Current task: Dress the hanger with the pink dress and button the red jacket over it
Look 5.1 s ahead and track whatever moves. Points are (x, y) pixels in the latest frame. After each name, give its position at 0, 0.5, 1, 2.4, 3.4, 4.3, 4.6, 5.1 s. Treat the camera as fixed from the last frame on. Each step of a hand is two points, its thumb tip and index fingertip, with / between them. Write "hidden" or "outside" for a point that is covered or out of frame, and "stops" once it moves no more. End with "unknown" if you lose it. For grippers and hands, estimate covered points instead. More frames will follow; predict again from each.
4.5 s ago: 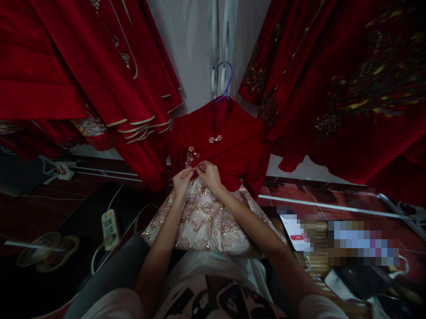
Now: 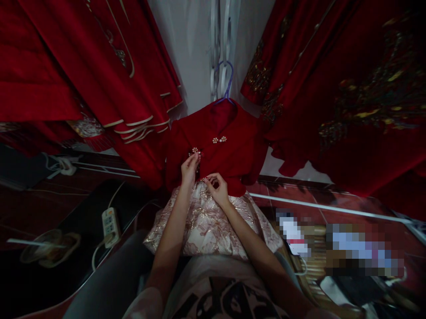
red jacket with floral clasps: (216, 149) (217, 149) (217, 149) (219, 150) (219, 150) (223, 151) stops
left hand: (198, 155)/(198, 153) (196, 155)/(197, 154) (198, 155)/(196, 157) (197, 146)/(195, 146) (198, 155)/(199, 154) (218, 146)/(217, 140) (224, 142)/(223, 140) (207, 133)/(202, 119)
right hand: (206, 179)/(208, 178) (206, 180)/(207, 179) (207, 180)/(208, 179) (207, 180)/(208, 179) (207, 180)/(208, 178) (212, 184)/(213, 183) (222, 182)/(223, 182) (214, 128)/(219, 124)

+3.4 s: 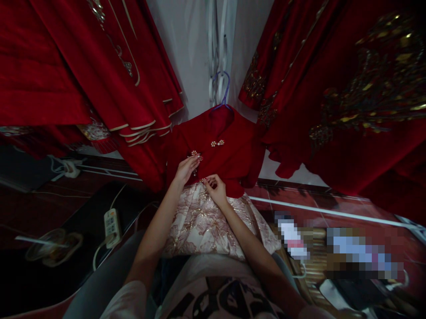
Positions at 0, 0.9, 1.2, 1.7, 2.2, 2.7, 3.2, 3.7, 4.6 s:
red jacket with floral clasps: (215, 152) (218, 152) (220, 154) (217, 150) (219, 130) (217, 140) (216, 148) (215, 152) (215, 152)
pink brocade dress: (209, 222) (209, 222) (209, 222) (209, 222) (209, 222) (209, 222) (211, 202) (213, 202) (214, 205)
left hand: (197, 157)/(198, 156) (216, 148)/(215, 143) (221, 145)/(221, 143) (205, 136)/(200, 124) (174, 122)/(174, 111) (175, 142)/(175, 139) (188, 125)/(188, 125) (185, 125)/(185, 125) (215, 150)/(215, 150)
right hand: (205, 181)/(206, 180) (211, 185)/(212, 184) (219, 183)/(221, 183) (211, 132)/(217, 128) (255, 123)/(260, 119) (253, 122)/(259, 136) (254, 119)/(253, 137) (264, 132)/(259, 131) (258, 140)/(254, 142)

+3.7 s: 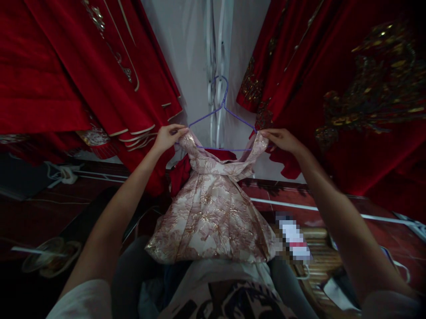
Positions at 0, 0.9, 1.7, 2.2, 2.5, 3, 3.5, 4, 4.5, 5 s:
red jacket with floral clasps: (214, 157) (214, 157) (214, 157) (214, 157) (214, 157) (214, 157) (186, 169) (175, 155) (196, 154) (193, 144)
left hand: (185, 130)/(185, 129) (215, 153)/(215, 153) (222, 162)/(220, 163) (207, 143)/(208, 145) (174, 145)/(175, 149) (182, 133)/(184, 136) (186, 164)/(184, 160) (181, 121)/(180, 124) (201, 131)/(197, 130) (197, 129)/(193, 129)
right hand: (262, 134)/(258, 133) (257, 142)/(253, 145) (283, 136)/(279, 138) (261, 122)/(258, 124) (259, 122)/(258, 126) (259, 123)/(258, 126) (257, 125)/(257, 129) (258, 122)/(258, 129) (257, 122)/(261, 130) (224, 142)/(223, 150)

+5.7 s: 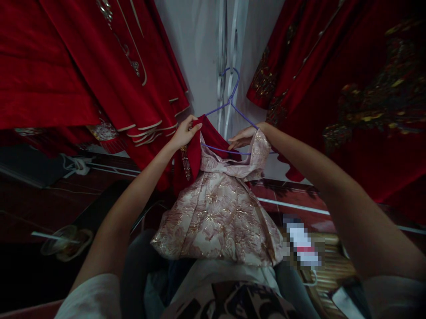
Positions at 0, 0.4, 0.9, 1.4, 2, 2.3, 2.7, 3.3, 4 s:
red jacket with floral clasps: (205, 144) (213, 139) (234, 135) (236, 137) (239, 135) (237, 136) (241, 137) (238, 137) (237, 137)
left hand: (203, 124)/(198, 125) (199, 125)/(191, 127) (194, 128)/(185, 131) (203, 134)/(194, 134) (203, 133)/(194, 135) (203, 134)/(195, 135) (206, 136)/(199, 137) (205, 137)/(198, 137) (198, 133)/(193, 132)
right hand: (229, 143)/(231, 151) (233, 136)/(231, 130) (291, 123)/(286, 110) (301, 122)/(300, 114) (299, 122)/(305, 108) (308, 131)/(311, 113) (303, 130)/(306, 123) (300, 138)/(302, 132) (284, 125)/(283, 128)

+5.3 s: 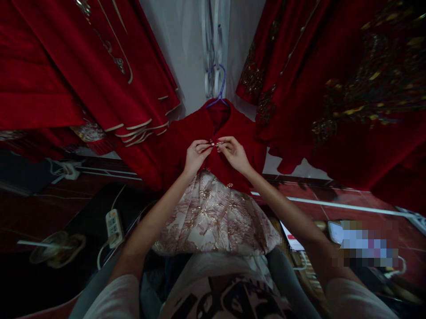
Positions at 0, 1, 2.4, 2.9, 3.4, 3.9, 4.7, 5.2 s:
left hand: (212, 148)/(207, 143) (216, 149)/(217, 147) (214, 163)/(217, 160) (199, 162)/(201, 163) (198, 157)/(193, 154) (198, 158)/(197, 153) (191, 174)/(193, 170) (197, 170)/(195, 166)
right hand: (219, 147)/(219, 142) (220, 146)/(219, 139) (224, 165)/(225, 155) (202, 163)/(205, 157) (203, 157)/(202, 155) (202, 156)/(201, 153) (213, 165)/(211, 165) (215, 177)/(215, 172)

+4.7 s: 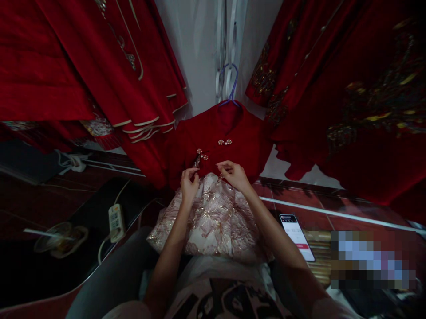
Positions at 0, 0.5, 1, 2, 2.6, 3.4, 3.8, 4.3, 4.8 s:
left hand: (196, 174)/(198, 170) (202, 170)/(200, 167) (200, 171)/(198, 169) (209, 175)/(207, 172) (211, 177)/(206, 176) (213, 176)/(211, 177) (213, 176)/(210, 177) (213, 177)/(213, 177) (214, 178)/(216, 178)
right hand: (219, 167)/(217, 166) (220, 179)/(221, 174) (221, 180)/(222, 178) (228, 170)/(228, 167) (211, 173)/(212, 171) (215, 173)/(214, 171) stops

